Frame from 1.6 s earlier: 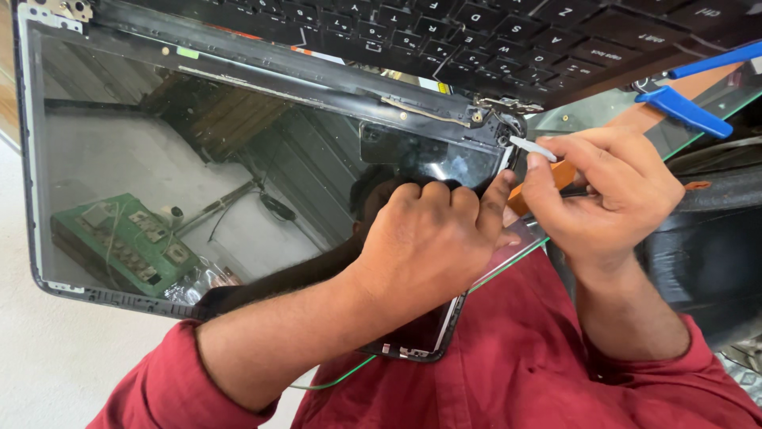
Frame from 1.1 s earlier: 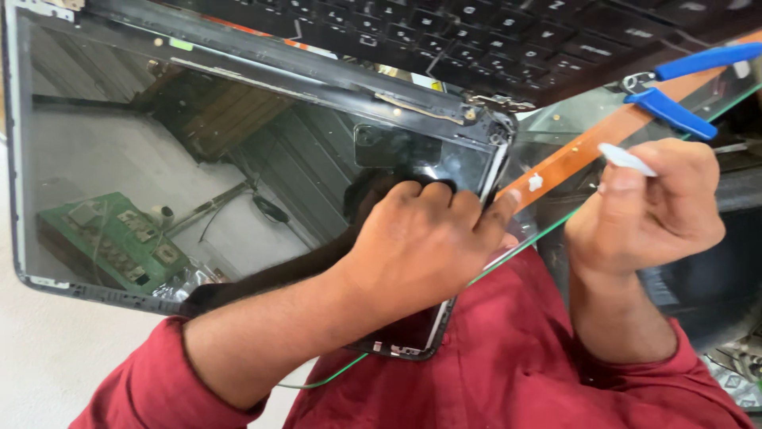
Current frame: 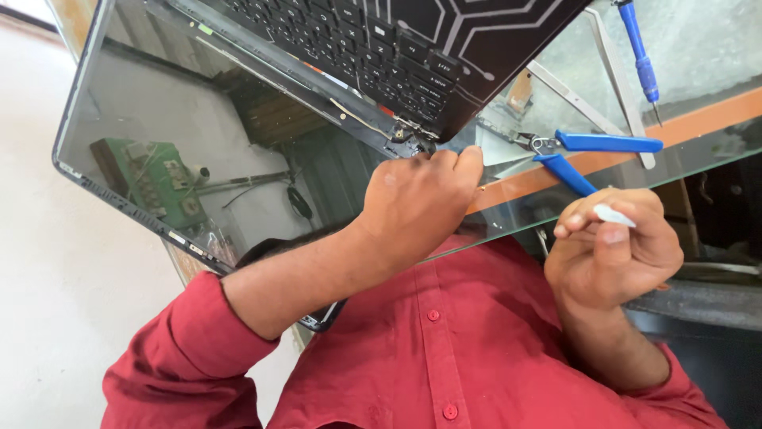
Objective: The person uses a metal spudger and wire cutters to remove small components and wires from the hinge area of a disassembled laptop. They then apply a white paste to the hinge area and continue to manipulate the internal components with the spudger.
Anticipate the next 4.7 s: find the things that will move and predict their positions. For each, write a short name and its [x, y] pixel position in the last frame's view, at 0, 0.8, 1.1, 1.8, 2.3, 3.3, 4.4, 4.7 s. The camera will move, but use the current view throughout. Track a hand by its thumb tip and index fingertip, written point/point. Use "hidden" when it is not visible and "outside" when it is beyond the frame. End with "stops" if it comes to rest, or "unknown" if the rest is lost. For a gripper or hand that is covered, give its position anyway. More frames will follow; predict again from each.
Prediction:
black laptop with exposed screen: [298, 89] [283, 87] [282, 84] [284, 77] [282, 76] [291, 77] [282, 80] [284, 80]
small white plastic piece: [614, 216] [484, 174] [464, 165] [525, 183] [512, 171] [525, 167] stops
long metal spudger: [574, 99] [574, 99] [574, 99] [574, 99] [574, 99] [543, 80] [497, 244] [476, 192]
left hand: [462, 180]/[454, 178] [385, 161]/[380, 149] [380, 156]/[383, 135] [372, 160]/[382, 138] [404, 189]/[406, 176] [402, 160]/[405, 144] [403, 201]/[401, 178] [396, 200]/[402, 184]
right hand: [615, 224]/[607, 211] [486, 176]/[491, 165] [465, 166]/[464, 153] [506, 181]/[518, 170] [515, 183]/[529, 166] [558, 88]/[569, 79] [484, 225]/[493, 211] [456, 183]/[486, 179]

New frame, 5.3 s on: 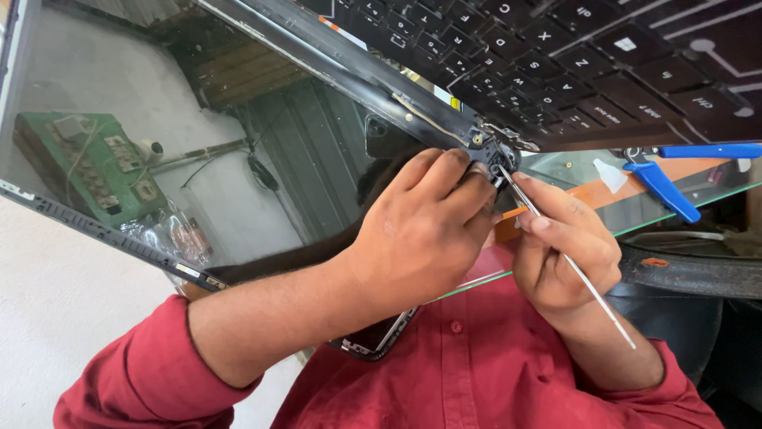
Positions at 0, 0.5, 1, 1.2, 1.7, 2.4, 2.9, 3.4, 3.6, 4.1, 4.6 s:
long metal spudger: [567, 256] [564, 262] [573, 261] [614, 231] [603, 239] [617, 252] [614, 234] [593, 251] [609, 237] [608, 226] [617, 198]
right hand: [535, 211]/[550, 214] [527, 209]/[547, 219] [531, 218]/[557, 222] [550, 197]/[581, 200] [546, 200]/[572, 206] [569, 214]/[576, 196] [552, 201]/[584, 208] [548, 205]/[584, 220] [549, 201]/[585, 212] [562, 212]/[583, 200] [611, 198]/[608, 181]

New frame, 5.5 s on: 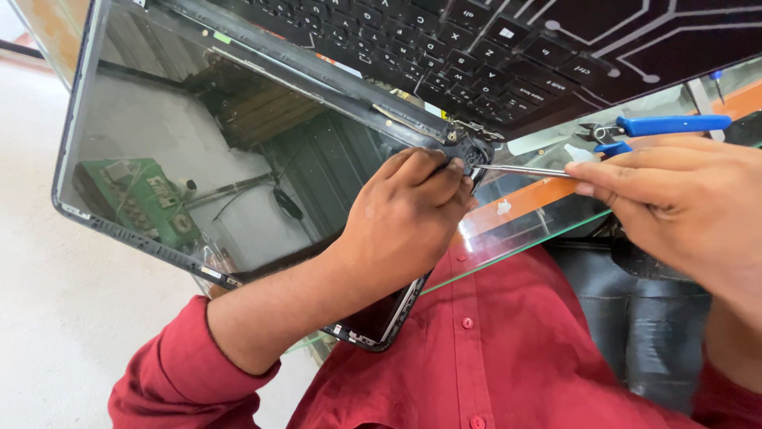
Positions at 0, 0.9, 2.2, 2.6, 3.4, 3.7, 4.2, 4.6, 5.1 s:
long metal spudger: [569, 174] [520, 178] [529, 179] [526, 179] [521, 189] [524, 189] [518, 182] [524, 180] [660, 136]
right hand: [588, 180]/[569, 162] [554, 196]/[530, 169] [553, 189]/[540, 174] [550, 190]/[535, 175] [537, 207]/[529, 185] [538, 204]/[530, 185] [538, 199]/[523, 175] [544, 199]/[533, 177] [670, 158]/[674, 140]

